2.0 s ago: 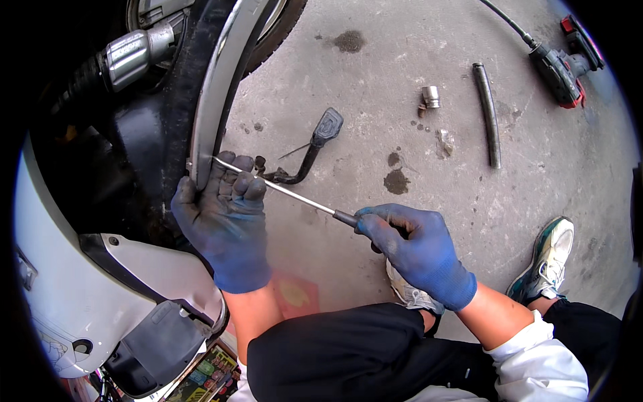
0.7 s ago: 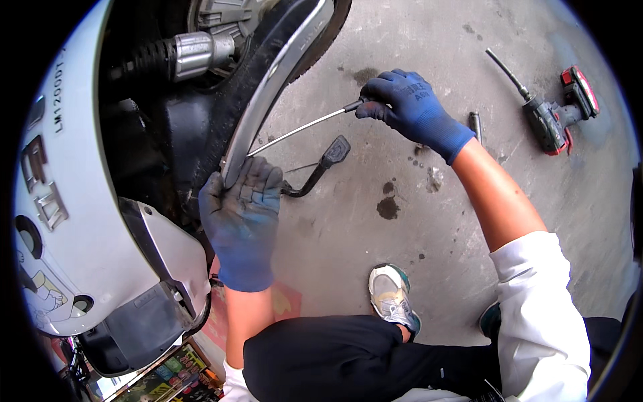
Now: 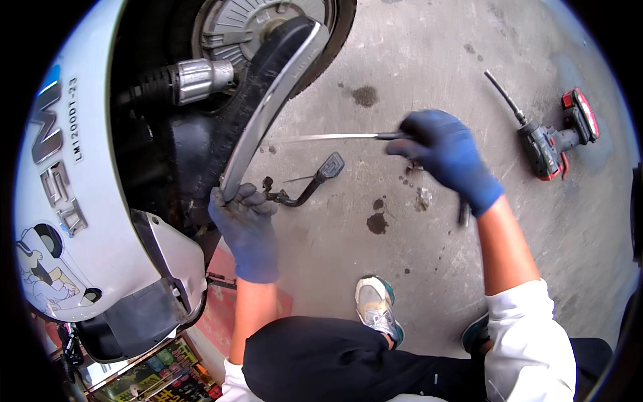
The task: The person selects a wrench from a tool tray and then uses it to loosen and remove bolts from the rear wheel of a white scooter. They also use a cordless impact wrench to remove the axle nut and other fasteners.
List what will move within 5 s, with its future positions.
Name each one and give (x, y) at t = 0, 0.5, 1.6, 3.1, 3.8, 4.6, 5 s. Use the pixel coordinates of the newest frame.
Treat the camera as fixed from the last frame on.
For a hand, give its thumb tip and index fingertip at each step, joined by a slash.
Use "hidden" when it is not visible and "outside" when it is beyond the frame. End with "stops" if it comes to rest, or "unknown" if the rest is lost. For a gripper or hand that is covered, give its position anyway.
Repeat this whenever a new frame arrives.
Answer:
long screwdriver with black and green handle: (362, 136) (377, 171) (376, 151) (384, 158) (386, 157) (317, 70) (408, 62)
long silver trim cover: (269, 106) (273, 114) (276, 109) (272, 115) (272, 115) (282, 113) (283, 104)
left hand: (213, 191)/(246, 184) (222, 182)/(254, 170) (224, 181)/(253, 173) (397, 161)/(431, 196) (340, 163)/(383, 167) (238, 187)/(264, 171) (234, 188)/(258, 173)
right hand: (394, 152)/(412, 141) (434, 201)/(425, 168) (445, 203)/(426, 166) (536, 207)/(531, 208) (435, 241)/(445, 206) (434, 30)/(377, 2) (499, 62)/(481, 49)

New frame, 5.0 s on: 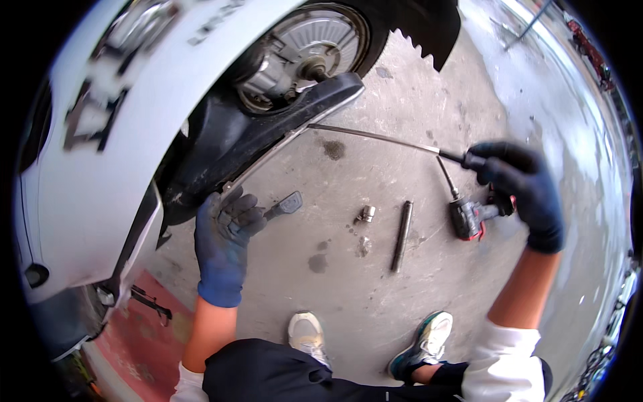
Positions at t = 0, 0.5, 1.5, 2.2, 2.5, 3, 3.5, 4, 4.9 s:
long screwdriver with black and green handle: (417, 147) (317, 227) (296, 224) (300, 222) (327, 196) (323, 213) (384, 65) (380, 129) (379, 179)
long silver trim cover: (291, 137) (281, 134) (281, 134) (281, 134) (275, 132) (280, 140) (279, 146) (278, 141) (284, 145)
left hand: (206, 200)/(234, 193) (243, 197)/(266, 192) (317, 215)/(315, 230) (315, 215)/(315, 228) (188, 196)/(226, 181) (196, 199)/(231, 210) (202, 197)/(235, 203) (194, 196)/(227, 196) (203, 203)/(242, 201)
right hand: (475, 165)/(463, 153) (342, 270)/(340, 244) (348, 263)/(342, 258) (341, 257)/(329, 257) (347, 225)/(355, 219) (342, 240)/(346, 237) (360, 96)/(354, 94) (379, 165)/(376, 154) (399, 233)/(399, 205)

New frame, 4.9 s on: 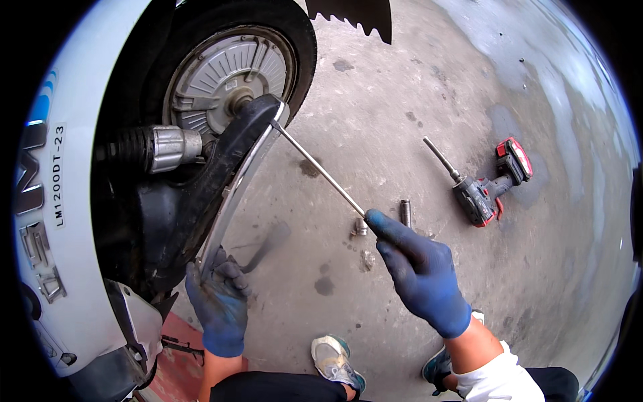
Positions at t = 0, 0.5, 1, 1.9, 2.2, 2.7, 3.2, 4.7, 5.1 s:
long screwdriver with black and green handle: (347, 197) (355, 189) (360, 89) (390, 158) (360, 189) (322, 218) (323, 212) (299, 202) (307, 91)
long silver trim cover: (239, 189) (240, 188) (237, 196) (244, 189) (235, 184) (219, 181) (218, 186) (228, 195) (243, 191)
left hand: (186, 262)/(220, 251) (187, 264)/(221, 252) (193, 261)/(223, 252) (194, 256)/(226, 254) (183, 259)/(226, 266) (171, 260)/(209, 266) (178, 263)/(212, 264) (182, 267)/(220, 272) (189, 266)/(227, 270)
right hand: (383, 253)/(377, 221) (398, 239)/(385, 210) (424, 73)/(410, 68) (440, 184)/(431, 179) (383, 226)/(376, 217) (337, 255)/(336, 236) (336, 252)/(338, 230) (309, 225)/(293, 234) (280, 107)/(282, 104)

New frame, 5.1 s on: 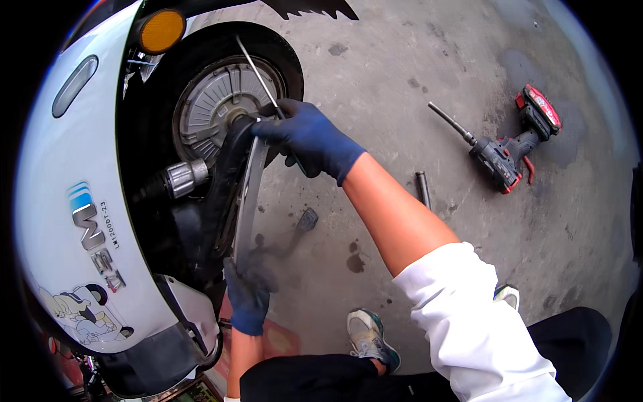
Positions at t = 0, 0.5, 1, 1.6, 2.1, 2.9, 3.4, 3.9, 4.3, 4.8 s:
long screwdriver with black and green handle: (273, 104) (268, 112) (361, 145) (318, 231) stops
long silver trim cover: (250, 196) (252, 196) (332, 226) (318, 283) (302, 287) stops
grey and red cordless impact wrench: (512, 149) (512, 149) (512, 149) (512, 149) (509, 150) (364, 237) (354, 235) (344, 234) stops
long socket extension: (451, 122) (451, 122) (451, 122) (451, 122) (451, 122) (317, 166) (329, 162) (314, 162) (303, 167) (299, 169)
left hand: (227, 258)/(259, 258) (225, 257)/(255, 256) (321, 279)/(308, 249) (315, 307)/(309, 295) (276, 278)/(280, 267) (278, 155)/(297, 145) (270, 158)/(293, 146) (276, 174)/(286, 159) (272, 173)/(278, 153) (269, 170)/(275, 151)
right hand: (254, 126)/(265, 117) (250, 148)/(263, 120) (335, 179)/(354, 163) (381, 217)/(381, 206) (515, 152)/(501, 135) (356, 243)/(358, 222) (352, 236)/(351, 215) (337, 240)/(340, 224) (334, 238)/(334, 232) (332, 242)/(329, 238)

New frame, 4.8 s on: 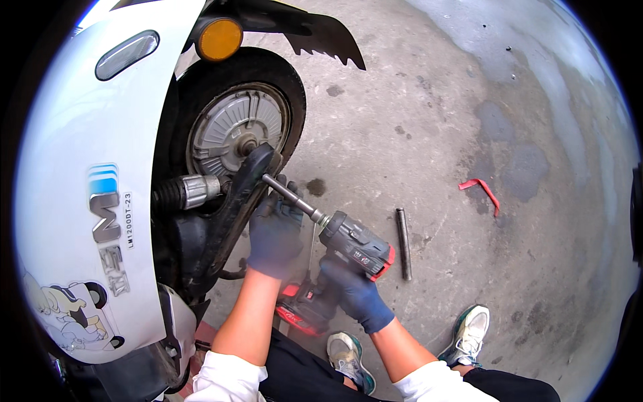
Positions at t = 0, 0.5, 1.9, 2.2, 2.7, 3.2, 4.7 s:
grey and red cordless impact wrench: (344, 261) (381, 260) (344, 264) (347, 273) (337, 280) (365, 263) (318, 255)
long socket extension: (293, 198) (335, 197) (293, 201) (285, 206) (276, 204) (315, 207) (294, 198)
left hand: (271, 195)/(276, 178) (280, 192)/(278, 174) (280, 193)/(286, 174) (268, 187)/(272, 165) (252, 189)/(263, 163) (277, 207)/(292, 193) (237, 185)/(248, 172)
right hand: (327, 266)/(322, 263) (372, 263)/(365, 254) (331, 274)/(325, 264) (324, 284)/(323, 265) (321, 306)/(326, 273) (345, 279)/(345, 258) (301, 271)/(300, 244)

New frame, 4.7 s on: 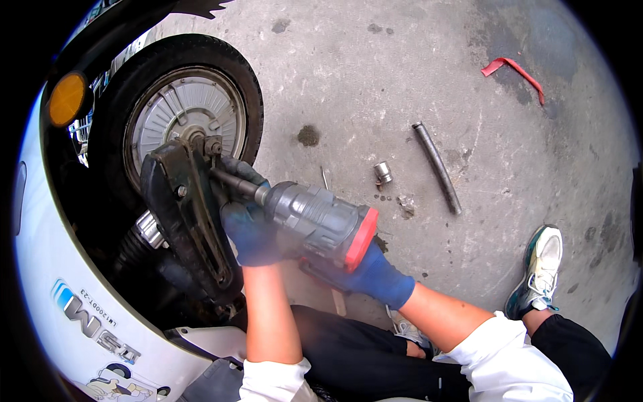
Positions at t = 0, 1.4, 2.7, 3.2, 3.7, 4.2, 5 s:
grey and red cordless impact wrench: (320, 231) (466, 186) (398, 210) (360, 231) (273, 173) stops
long socket extension: (239, 184) (300, 186) hidden (390, 185) stops
short chrome socket: (383, 173) (383, 173) (312, 180) (284, 200) (218, 143) stops
left hand: (208, 185)/(214, 164) (297, 182)/(309, 188) (294, 150)/(312, 168) (281, 173)/(297, 166) (219, 181)/(236, 145) (223, 172)/(237, 144) (223, 176)/(234, 148)
right hand: (309, 256)/(292, 225) (444, 202)/(447, 172) (386, 244)/(373, 214) (344, 257)/(335, 229) (266, 198)/(259, 162) (266, 191)/(252, 162) (267, 192)/(248, 163)

